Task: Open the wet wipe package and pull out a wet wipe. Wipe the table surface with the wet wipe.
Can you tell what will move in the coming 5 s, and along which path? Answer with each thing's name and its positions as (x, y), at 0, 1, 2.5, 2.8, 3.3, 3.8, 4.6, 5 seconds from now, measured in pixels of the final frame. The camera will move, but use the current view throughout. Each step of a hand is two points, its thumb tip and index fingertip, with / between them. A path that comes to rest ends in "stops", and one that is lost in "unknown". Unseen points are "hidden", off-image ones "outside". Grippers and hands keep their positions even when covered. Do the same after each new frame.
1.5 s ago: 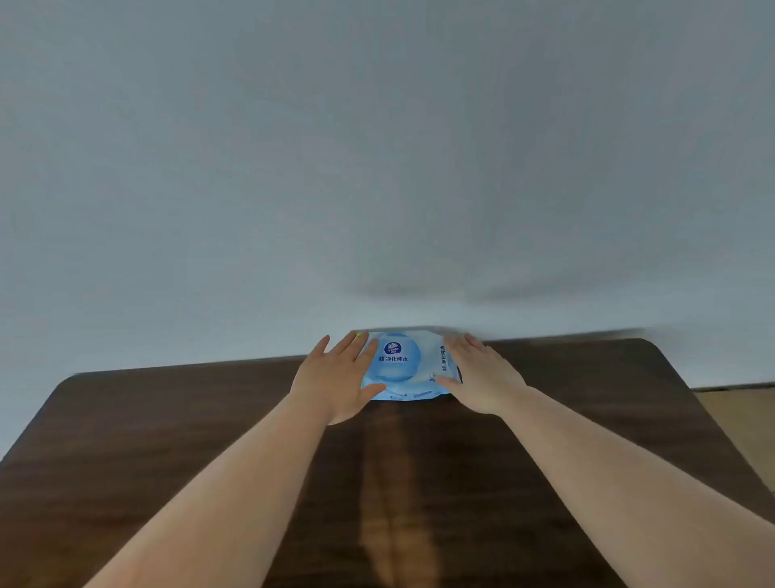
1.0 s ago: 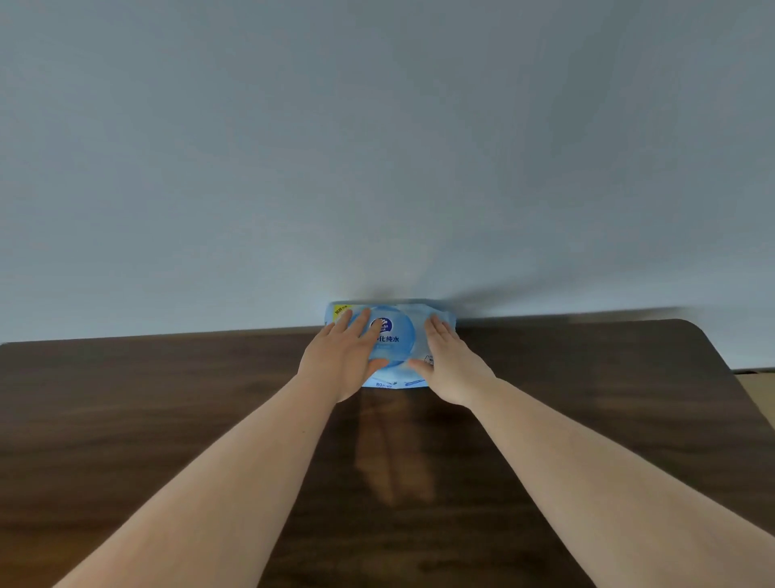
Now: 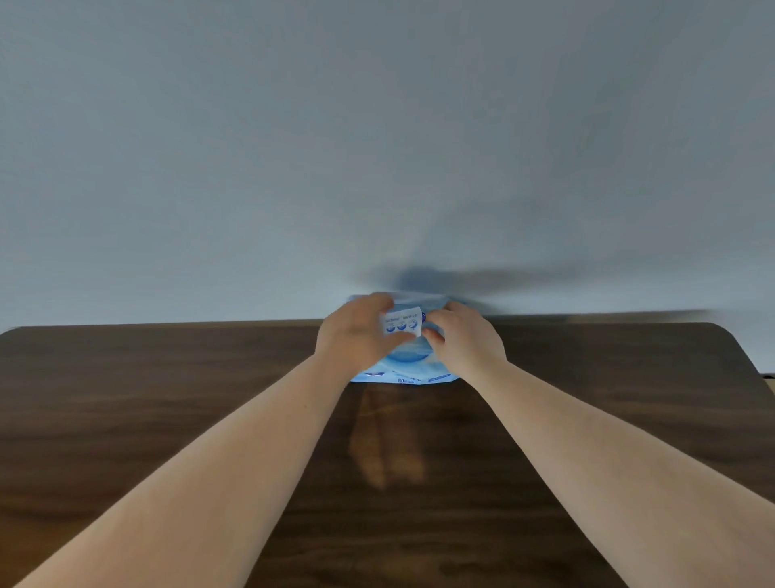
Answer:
white wet wipe: hidden (396, 328) (264, 450) (257, 449) (112, 457) (46, 461) (509, 452) (723, 487)
left hand: (410, 327)/(388, 309) (349, 323)/(339, 339) (222, 422)/(232, 387) (160, 487)/(121, 431) (66, 572)/(2, 521) (38, 583)/outside (384, 533)/(348, 442) (560, 538)/(514, 437)
right hand: (425, 321)/(424, 316) (407, 317)/(408, 318) (260, 434)/(274, 421) (240, 450)/(243, 406) (65, 478)/(93, 422) outside/(19, 434) (477, 447)/(504, 410) (686, 471)/(720, 447)

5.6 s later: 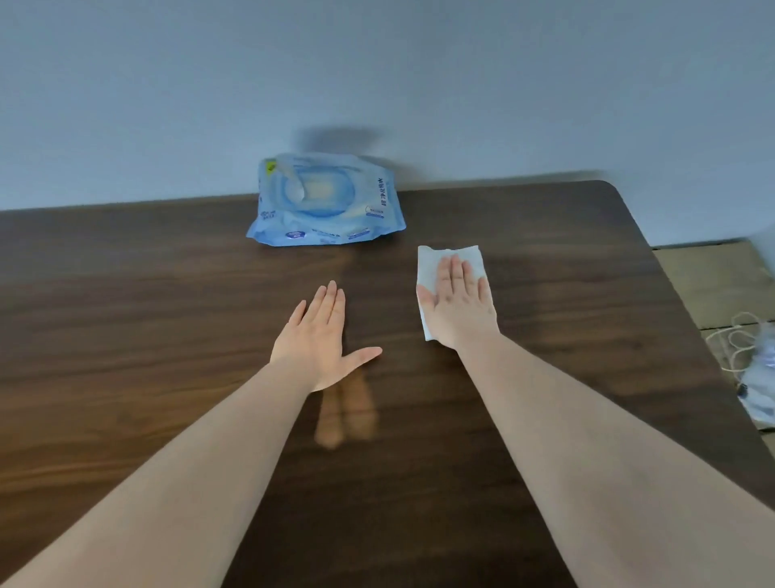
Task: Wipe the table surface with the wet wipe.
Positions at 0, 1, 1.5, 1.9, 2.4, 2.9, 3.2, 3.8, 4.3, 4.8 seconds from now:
white wet wipe: (453, 290) outside (104, 331) (366, 290) (578, 303) (556, 354) (421, 368) (60, 411) outside (143, 406)
left hand: (380, 344)/(342, 284) outside (23, 434)/outside (256, 378)/(222, 313) (433, 362)/(400, 296) (424, 380)/(388, 310) (304, 407)/(261, 332) outside outside (31, 536)/outside
right hand: (425, 284)/(448, 255) outside (55, 350)/(77, 303) (336, 293)/(358, 257) (551, 294)/(578, 274) (527, 345)/(559, 322) (388, 365)/(419, 327) (4, 435)/(35, 374) outside (95, 427)/(124, 366)

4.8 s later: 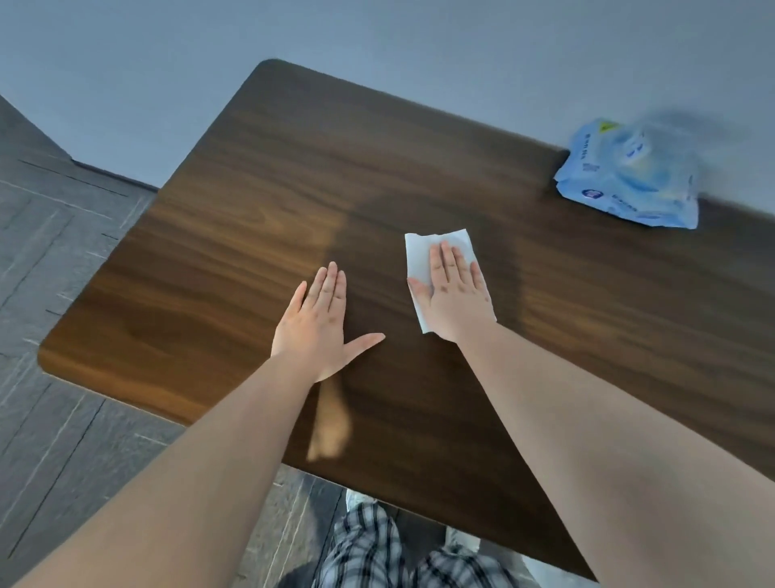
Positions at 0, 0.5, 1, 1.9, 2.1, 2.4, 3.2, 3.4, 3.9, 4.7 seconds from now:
white wet wipe: (447, 279) (740, 381) outside (462, 291) (390, 275) (284, 267) (424, 341) (530, 368) outside (729, 467)
left hand: (382, 329)/(340, 266) (634, 384)/(607, 308) (702, 416)/(665, 335) (363, 340)/(311, 274) (277, 350)/(209, 290) (270, 350)/(205, 292) (341, 355)/(305, 303) (442, 370)/(411, 309) (640, 442)/(602, 349) (601, 446)/(564, 355)
right hand: (416, 278)/(439, 243) (715, 365)/(746, 347) outside (434, 286)/(456, 254) (358, 274)/(381, 240) (249, 272)/(267, 232) (390, 342)/(412, 300) (499, 361)/(524, 324) (760, 451)/outside (700, 444)/(738, 428)

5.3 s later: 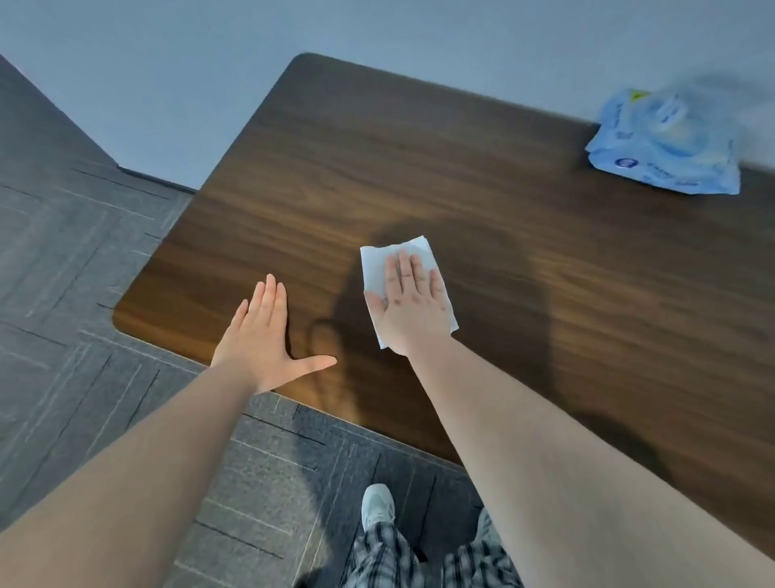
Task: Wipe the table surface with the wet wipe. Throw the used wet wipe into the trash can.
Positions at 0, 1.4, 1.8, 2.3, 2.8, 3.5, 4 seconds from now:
white wet wipe: (406, 290) (561, 400) outside outside outside outside outside
left hand: (334, 355)/(281, 280) (491, 382)/(472, 307) (665, 443)/(651, 361) outside outside outside outside
right hand: (374, 288)/(396, 252) (525, 390)/(557, 349) (756, 462)/outside outside outside outside outside

